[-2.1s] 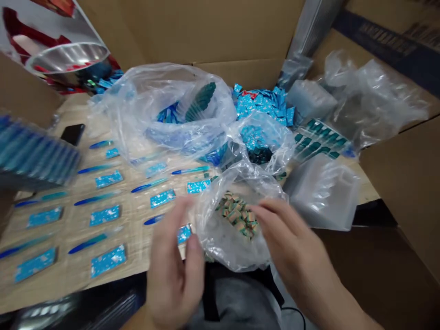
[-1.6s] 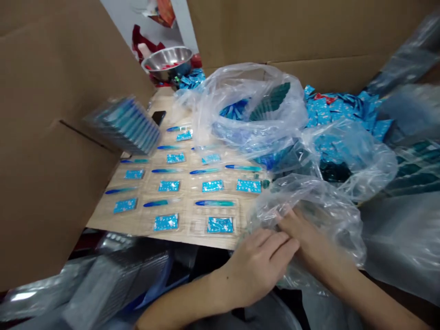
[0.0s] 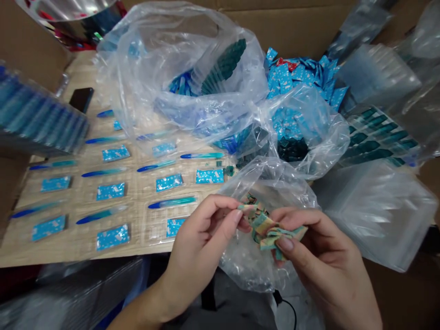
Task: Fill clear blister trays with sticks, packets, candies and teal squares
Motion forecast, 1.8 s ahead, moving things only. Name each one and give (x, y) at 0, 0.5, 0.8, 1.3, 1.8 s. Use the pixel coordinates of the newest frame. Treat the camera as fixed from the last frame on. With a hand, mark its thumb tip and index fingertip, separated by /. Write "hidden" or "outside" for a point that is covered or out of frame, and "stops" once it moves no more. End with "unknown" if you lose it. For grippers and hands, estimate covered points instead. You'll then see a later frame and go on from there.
left hand: (238, 214)/(246, 214) (250, 229)/(256, 224) (248, 230)/(258, 228) (249, 234)/(255, 226) (248, 231)/(260, 216)
right hand: (273, 233)/(279, 228) (272, 234)/(270, 230) (276, 233)/(281, 228) (275, 230)/(280, 223) (265, 234)/(267, 226)

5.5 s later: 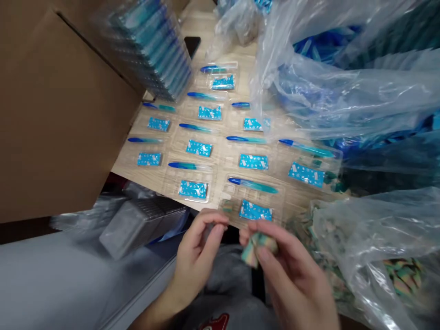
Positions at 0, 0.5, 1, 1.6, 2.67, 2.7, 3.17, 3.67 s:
small stack of teal-and-tan squares: (257, 247) (232, 210) (434, 322) hidden hidden hidden outside hidden
left hand: (220, 222)/(229, 222) (220, 210)/(219, 209) (406, 304)/outside unknown
right hand: (260, 249)/(257, 229) (231, 213)/(234, 192) outside unknown

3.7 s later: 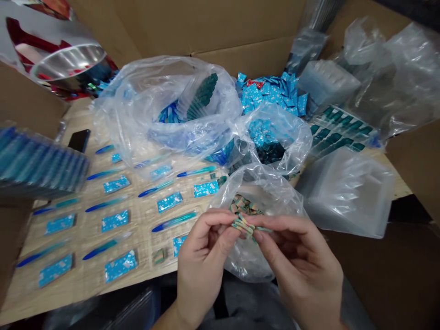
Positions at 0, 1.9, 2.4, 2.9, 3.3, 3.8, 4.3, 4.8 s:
small stack of teal-and-tan squares: (245, 225) (178, 192) (183, 194) stops
small stack of teal-and-tan squares: hidden hidden hidden hidden (243, 219) (252, 221) (251, 227) (253, 230)
left hand: (236, 226)/(236, 220) (172, 190)/(174, 190) (177, 192)/(175, 187) (166, 195)/(169, 192) (217, 236)/(229, 225) (235, 224)/(242, 226) (236, 229)/(243, 232) (238, 236)/(248, 233)
right hand: (256, 234)/(261, 226) (250, 231)/(224, 209) unknown

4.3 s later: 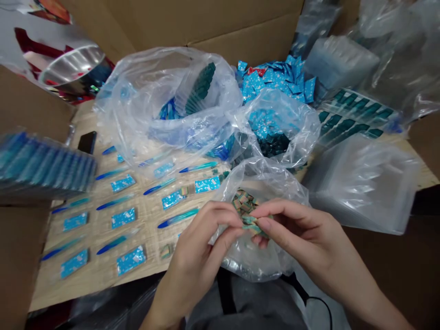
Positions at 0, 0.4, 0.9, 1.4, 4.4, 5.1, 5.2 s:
small stack of teal-and-tan squares: (251, 225) (252, 227) (249, 220) (247, 216) (152, 210) stops
left hand: (236, 227)/(243, 230) (238, 234)/(248, 232) (234, 226)/(242, 223) (240, 219)/(240, 211) (123, 215)/(127, 213) (239, 233)/(242, 216) (253, 229)/(253, 212)
right hand: (254, 221)/(248, 223) (254, 220)/(249, 223) (264, 219)/(259, 204) (260, 221)/(249, 213) unknown

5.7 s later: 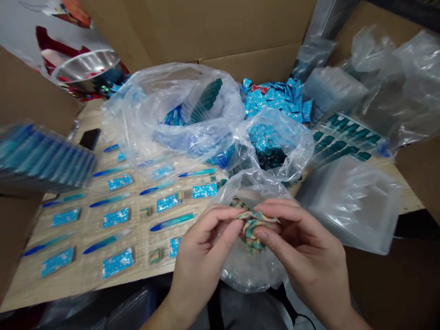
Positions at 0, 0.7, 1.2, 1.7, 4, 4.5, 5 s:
small stack of teal-and-tan squares: (253, 222) (239, 214) (255, 226) (247, 230) (89, 272) (83, 272) (82, 278)
left hand: (239, 221)/(248, 217) (233, 219)/(234, 210) (241, 230)/(253, 219) (234, 227)/(236, 222) (74, 274)/(82, 272) (69, 275)/(66, 271) (111, 248)/(116, 239)
right hand: (256, 227)/(261, 214) (260, 224)/(261, 211) (254, 231)/(258, 209) (248, 237)/(242, 218) unknown

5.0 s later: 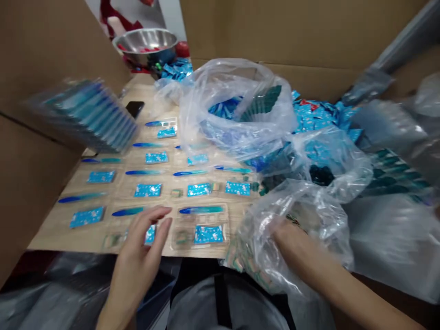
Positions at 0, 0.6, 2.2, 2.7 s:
small stack of teal-and-tan squares: hidden (343, 249) (260, 221) (287, 241)
left hand: (168, 222)/(170, 215) (323, 248)/(335, 245) (258, 219)/(255, 213) (275, 240)/(279, 234)
right hand: (275, 225)/(264, 228) (341, 253)/(354, 242) (276, 228)/(262, 225) (311, 246)/(303, 252)

